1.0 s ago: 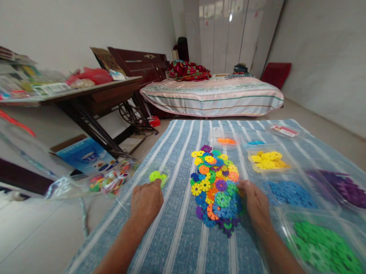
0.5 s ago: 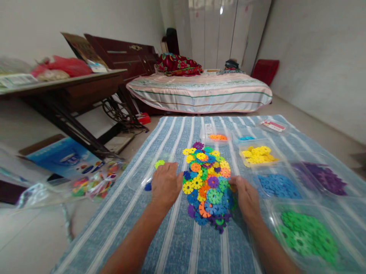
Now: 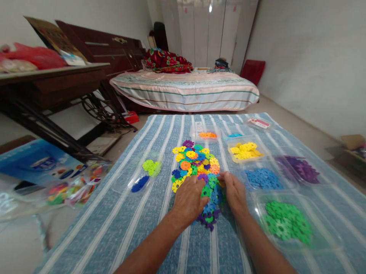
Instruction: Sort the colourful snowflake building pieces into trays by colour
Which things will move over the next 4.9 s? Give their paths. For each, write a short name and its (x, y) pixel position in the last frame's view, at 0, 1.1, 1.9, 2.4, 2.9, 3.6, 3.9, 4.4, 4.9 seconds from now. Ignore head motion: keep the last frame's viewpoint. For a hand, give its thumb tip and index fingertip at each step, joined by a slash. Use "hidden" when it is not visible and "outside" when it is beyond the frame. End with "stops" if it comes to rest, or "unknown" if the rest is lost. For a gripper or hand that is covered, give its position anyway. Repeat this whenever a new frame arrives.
purple snowflake piece: (203, 179) (204, 177) (235, 162) hidden hidden hidden hidden hidden hidden
light blue snowflake piece: hidden hidden hidden hidden hidden hidden (204, 182) (204, 178) (197, 175)
left hand: (208, 199)/(205, 189) (203, 178)/(200, 177) (236, 158)/(234, 161) (265, 148)/(265, 149) (202, 188)/(202, 188) (207, 191)/(203, 189) (204, 179)/(199, 180) (202, 176)/(202, 175) (195, 174)/(196, 173)

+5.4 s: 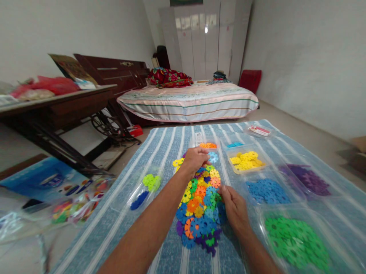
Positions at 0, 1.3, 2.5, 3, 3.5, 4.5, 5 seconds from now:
purple snowflake piece: hidden (213, 248) (213, 248) (213, 248) (213, 248) (241, 209) hidden
left hand: (212, 156)/(209, 153) (198, 232)/(201, 221) (203, 224)/(205, 221) (203, 224)/(200, 223) (233, 198)/(235, 198) (242, 195)/(242, 193) (307, 167)/(310, 164)

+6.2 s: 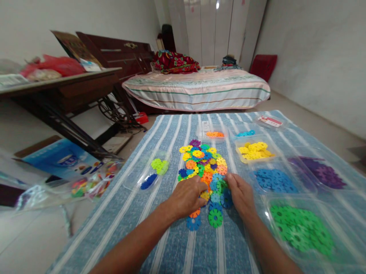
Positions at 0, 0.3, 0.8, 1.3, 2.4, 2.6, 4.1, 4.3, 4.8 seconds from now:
yellow snowflake piece: (205, 196) (203, 197) (238, 153) hidden hidden hidden hidden hidden hidden
left hand: (205, 201)/(206, 195) (203, 201)/(205, 197) (233, 155)/(232, 153) (198, 185)/(199, 181) (207, 160)/(207, 162) (196, 185)/(196, 188) (221, 152)/(220, 153) (193, 167)/(194, 171) (193, 184)/(190, 179)

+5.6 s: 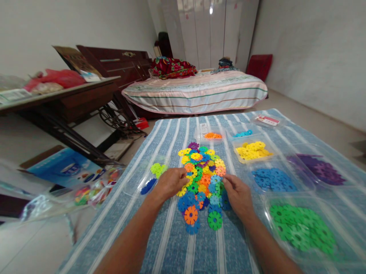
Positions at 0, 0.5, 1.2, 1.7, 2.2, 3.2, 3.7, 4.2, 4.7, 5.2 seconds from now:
yellow snowflake piece: (182, 191) (182, 191) (182, 191) (180, 191) (227, 148) hidden hidden hidden hidden hidden
left hand: (186, 180)/(183, 183) (207, 167)/(205, 171) (179, 182)/(178, 184) (178, 191)/(176, 192) (217, 151)/(217, 146) (194, 180)/(191, 182) (214, 179)/(214, 182) (201, 190)/(201, 192) (201, 192)/(202, 190) (200, 189)/(202, 186)

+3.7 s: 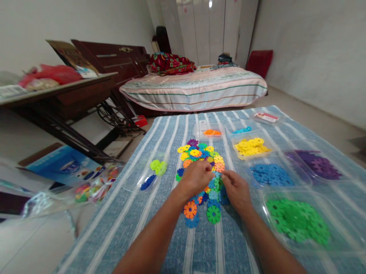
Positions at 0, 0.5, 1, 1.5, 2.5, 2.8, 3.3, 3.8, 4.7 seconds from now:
orange snowflake piece: hidden hidden hidden hidden hidden (203, 187) (200, 180) (212, 130) hidden
left hand: (213, 175)/(213, 177) (200, 186)/(199, 187) (199, 188)/(201, 186) (199, 184)/(201, 182) (204, 177)/(205, 177) (201, 190)/(202, 186) (201, 178)/(196, 178) (210, 129)/(206, 131) (200, 178)/(204, 175)

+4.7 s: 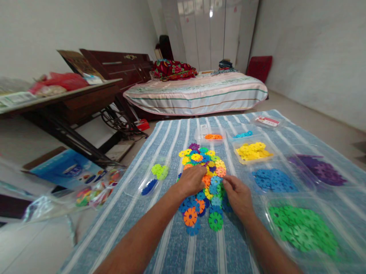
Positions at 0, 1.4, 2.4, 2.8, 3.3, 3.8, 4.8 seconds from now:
orange snowflake piece: (190, 217) (190, 217) (189, 213) (187, 219) (198, 152) hidden hidden
left hand: (201, 183)/(205, 180) (203, 161)/(202, 163) (192, 216)/(193, 205) (187, 221)/(186, 218) (198, 148)/(195, 149) (197, 193)/(197, 195) (194, 214)/(192, 206)

